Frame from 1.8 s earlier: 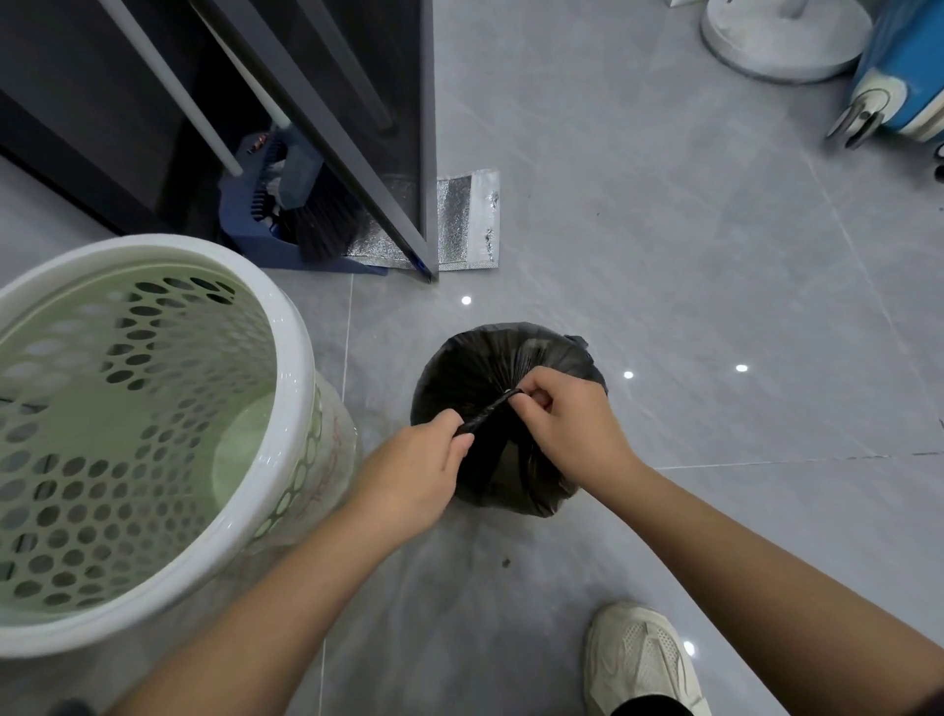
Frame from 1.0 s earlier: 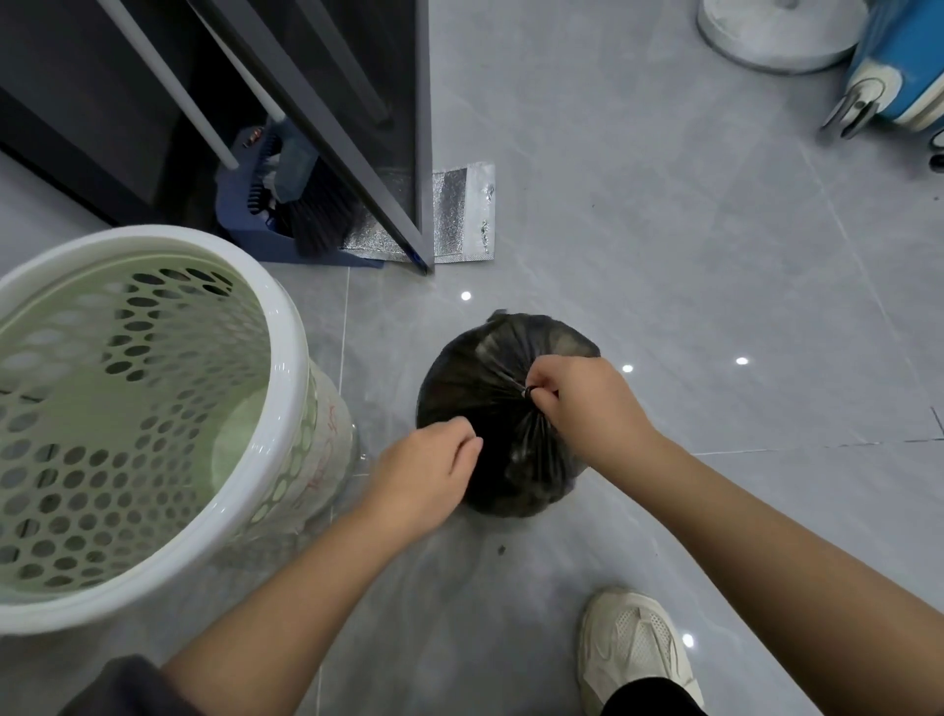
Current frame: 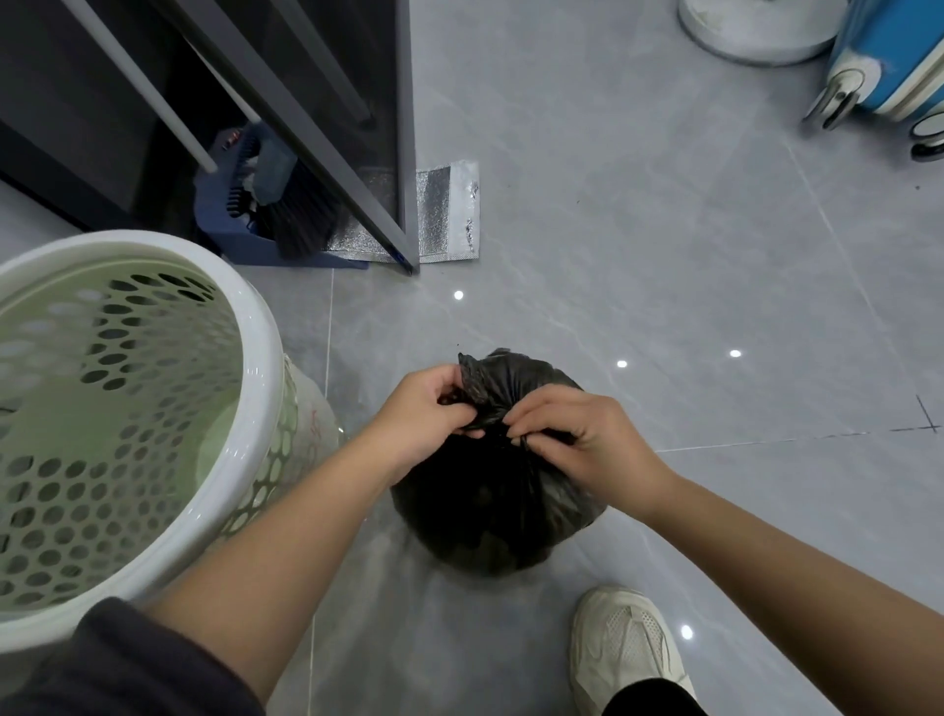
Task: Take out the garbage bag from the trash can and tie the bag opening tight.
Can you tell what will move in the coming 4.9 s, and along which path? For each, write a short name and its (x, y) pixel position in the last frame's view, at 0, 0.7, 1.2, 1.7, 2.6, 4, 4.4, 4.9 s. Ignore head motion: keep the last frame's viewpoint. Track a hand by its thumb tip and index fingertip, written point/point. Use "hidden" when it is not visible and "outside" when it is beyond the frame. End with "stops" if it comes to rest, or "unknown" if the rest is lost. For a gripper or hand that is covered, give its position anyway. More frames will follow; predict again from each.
black garbage bag: (494, 465) (501, 474) (491, 480) (491, 481) (484, 454) (493, 445) (504, 417) (480, 433)
left hand: (472, 417)/(493, 393) (484, 420)/(485, 425) (477, 423)/(471, 439) (477, 432)/(497, 403) (479, 405)/(467, 443) (477, 389)/(475, 397) (496, 400)/(504, 397) (481, 412)/(491, 415)
right hand: (523, 431)/(510, 432) (522, 436)/(507, 432) (500, 438)/(489, 430) (504, 429)/(492, 431) (508, 424)/(495, 415) (511, 393)/(501, 386) (509, 394)/(500, 384) (492, 423)/(489, 426)

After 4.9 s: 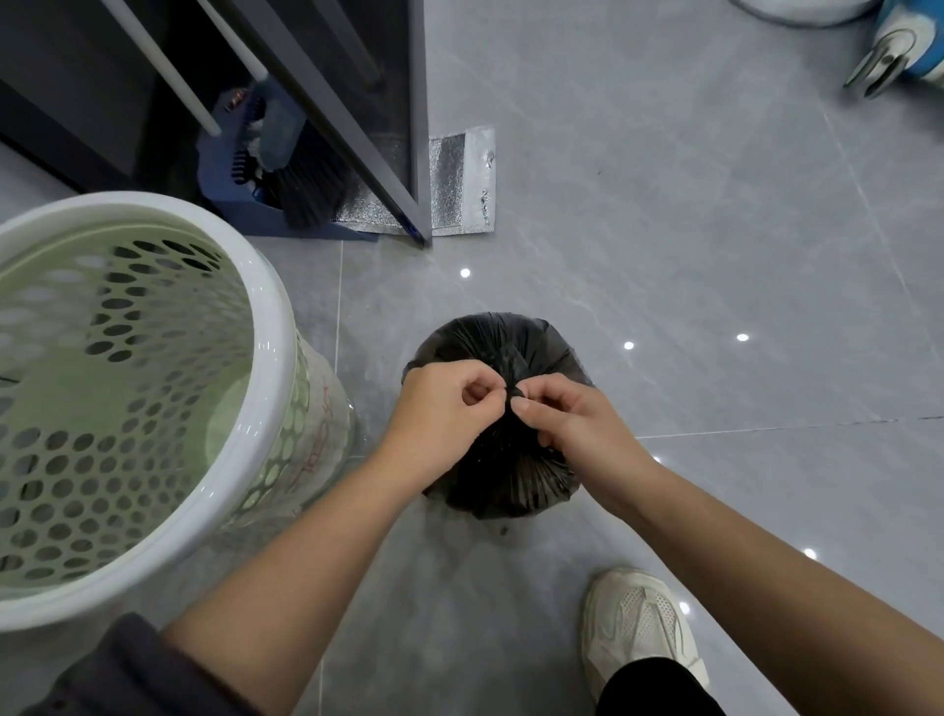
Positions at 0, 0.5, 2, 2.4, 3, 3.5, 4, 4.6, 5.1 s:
black garbage bag: (499, 413) (487, 410) (480, 408) (487, 408) (577, 428) hidden hidden hidden hidden
left hand: (500, 392)/(510, 395) (493, 387)/(503, 393) (466, 398)/(466, 402) (481, 415)/(476, 406) (491, 366)/(525, 357) unknown
right hand: (512, 403)/(508, 406) (501, 391)/(500, 407) (487, 418)/(504, 413) (520, 433)/(534, 393) (640, 398)/(653, 398) unknown

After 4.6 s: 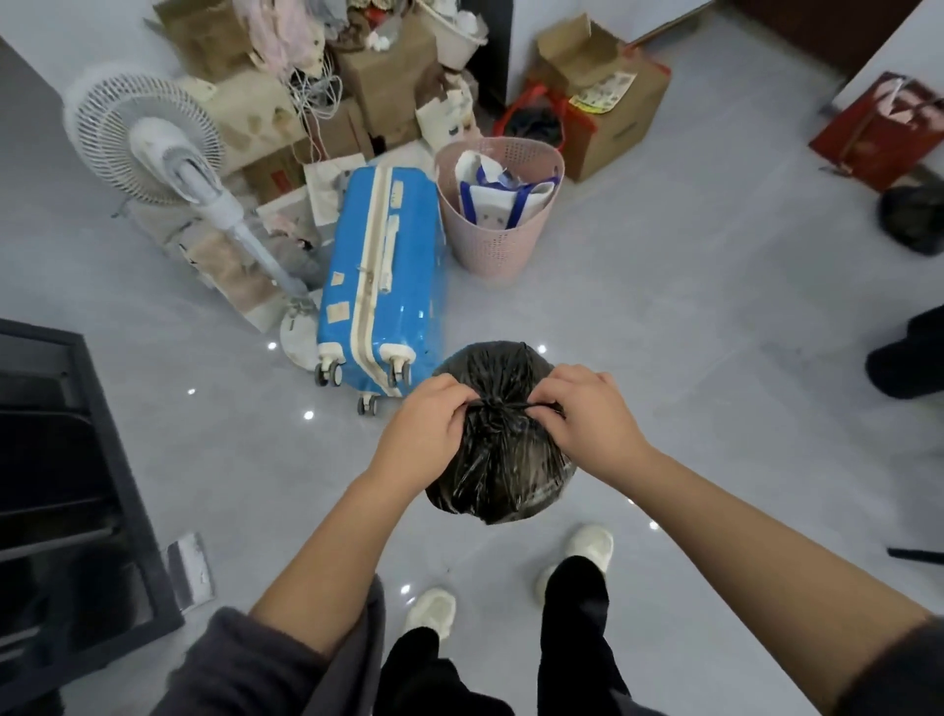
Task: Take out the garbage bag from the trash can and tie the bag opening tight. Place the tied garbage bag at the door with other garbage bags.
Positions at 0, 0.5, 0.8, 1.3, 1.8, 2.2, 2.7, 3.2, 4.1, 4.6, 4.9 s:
black garbage bag: (499, 431) (697, 274) (745, 180) (872, 70) (938, 17) outside (942, 112) (886, 158) (847, 180) stops
left hand: (457, 403)/(477, 399) (656, 244)/(670, 245) (714, 161)/(726, 165) (848, 45)/(853, 54) outside/(923, 5) outside (928, 99)/(927, 110) (886, 143)/(887, 149) (829, 185)/(841, 163) (889, 116)/(895, 98) outside
right hand: (530, 407)/(528, 407) (726, 249)/(721, 252) (777, 164)/(773, 169) (896, 59)/(892, 62) outside outside outside (887, 160)/(891, 159) (834, 194)/(854, 179) (910, 134)/(927, 119) outside

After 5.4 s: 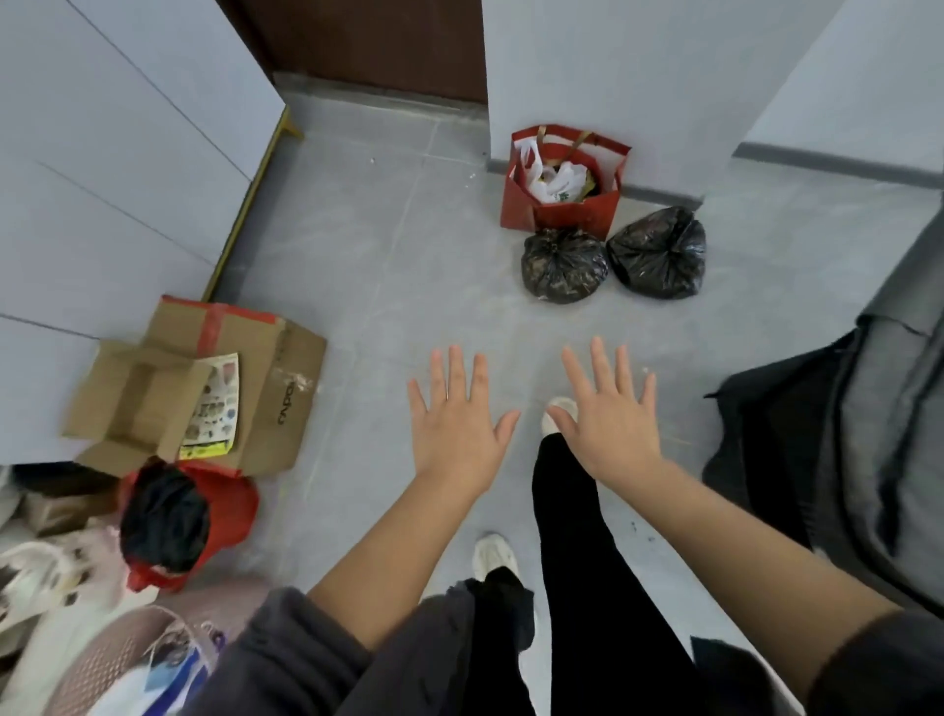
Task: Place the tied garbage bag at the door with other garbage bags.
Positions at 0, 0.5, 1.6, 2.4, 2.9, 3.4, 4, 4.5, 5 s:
left hand: (513, 405)/(476, 351) (543, 681)/(479, 608) outside outside unknown
right hand: (551, 403)/(572, 346) (601, 642)/(603, 554) outside outside outside outside unknown

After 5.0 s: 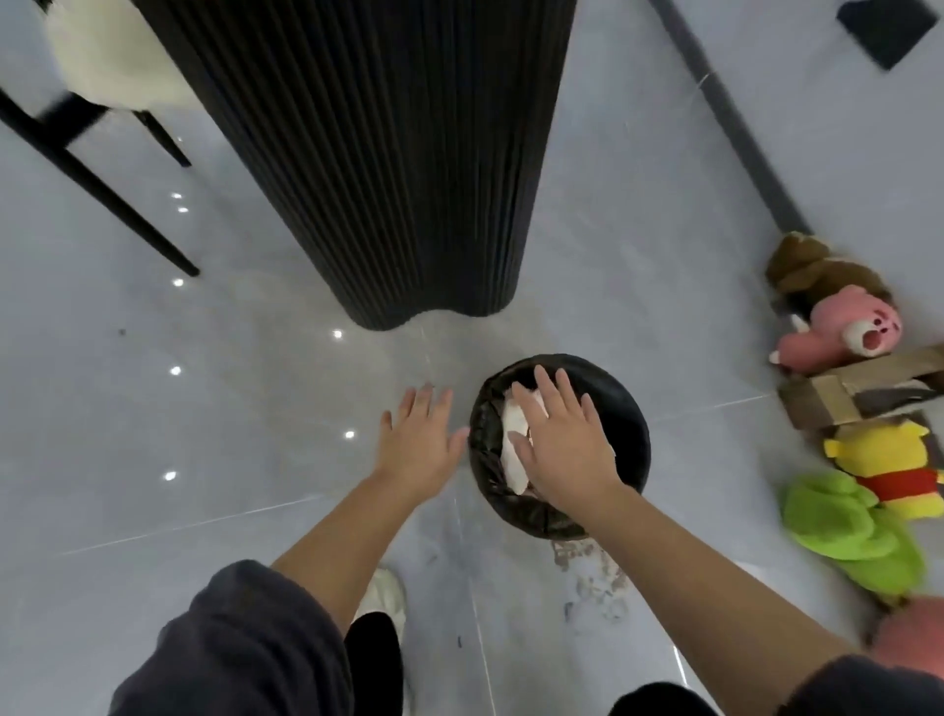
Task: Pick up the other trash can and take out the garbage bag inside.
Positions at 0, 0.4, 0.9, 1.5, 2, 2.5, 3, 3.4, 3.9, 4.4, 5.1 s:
black garbage bag with paper waste: (561, 446) (561, 446) (553, 454) (549, 457) (554, 458) (555, 474) (556, 488) (566, 486) (574, 461) (566, 448) (577, 461)
left hand: (462, 426)/(445, 384) (478, 395)/(467, 393) (470, 376)/(476, 381) (498, 396)/(494, 375) (440, 405)/(447, 414) (469, 459)/(444, 484) (452, 503)/(443, 501) (470, 465)/(468, 472) (547, 368)/(550, 370) (582, 359)/(583, 356) (482, 425)/(478, 428)
right hand: (512, 425)/(517, 375) (532, 397)/(533, 361) (535, 384)/(534, 351) (544, 357)/(531, 354) (662, 395)/(650, 396) (681, 412)/(679, 425) (672, 450)/(678, 463) (679, 436)/(666, 433) (595, 396)/(621, 418) (563, 375)/(542, 390) (573, 369)/(573, 400)

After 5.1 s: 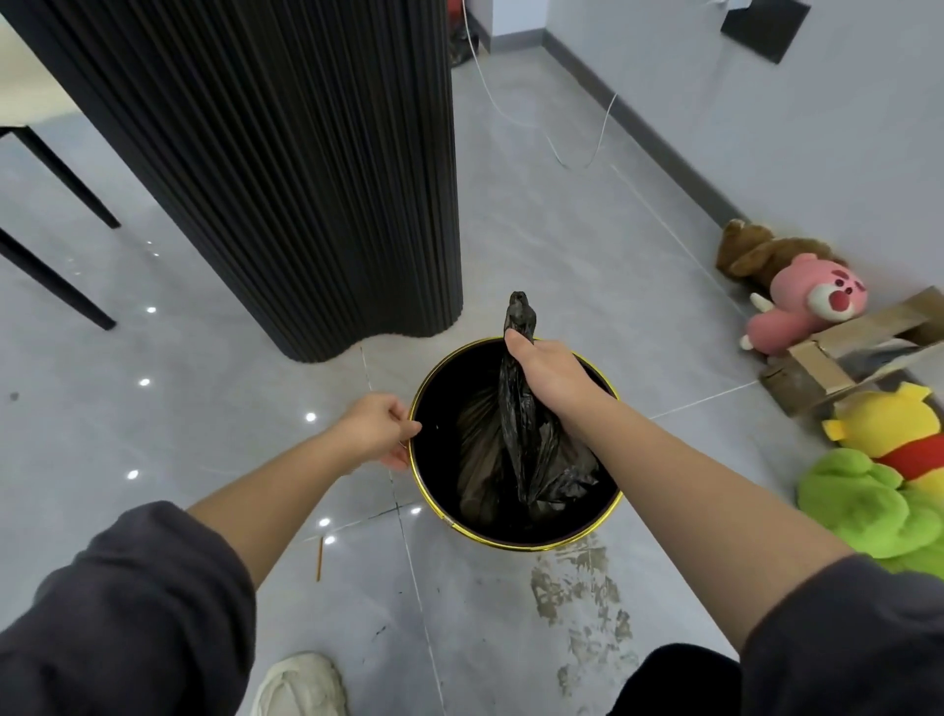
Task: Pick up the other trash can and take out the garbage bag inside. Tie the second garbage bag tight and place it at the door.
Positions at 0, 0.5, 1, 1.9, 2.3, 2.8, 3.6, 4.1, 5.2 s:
black garbage bag with paper waste: (522, 435) (583, 380) (403, 372) (338, 467) (340, 462) (356, 466) (355, 452) (354, 454) (338, 467)
left hand: (415, 425)/(409, 428) (471, 407)/(465, 406) (289, 295)/(322, 316) (302, 459)/(307, 426) (289, 422)/(303, 419) (355, 417)/(372, 414) (338, 415)/(342, 398) (316, 386)/(324, 372) (290, 396)/(291, 401)
right hand: (504, 328)/(511, 369) (571, 217)/(556, 261) (377, 144)/(350, 195) (373, 371)/(375, 394) (343, 382)/(379, 414) (370, 371)/(366, 398) (394, 391)/(370, 391) (364, 418)/(372, 381) (400, 433)/(414, 425)

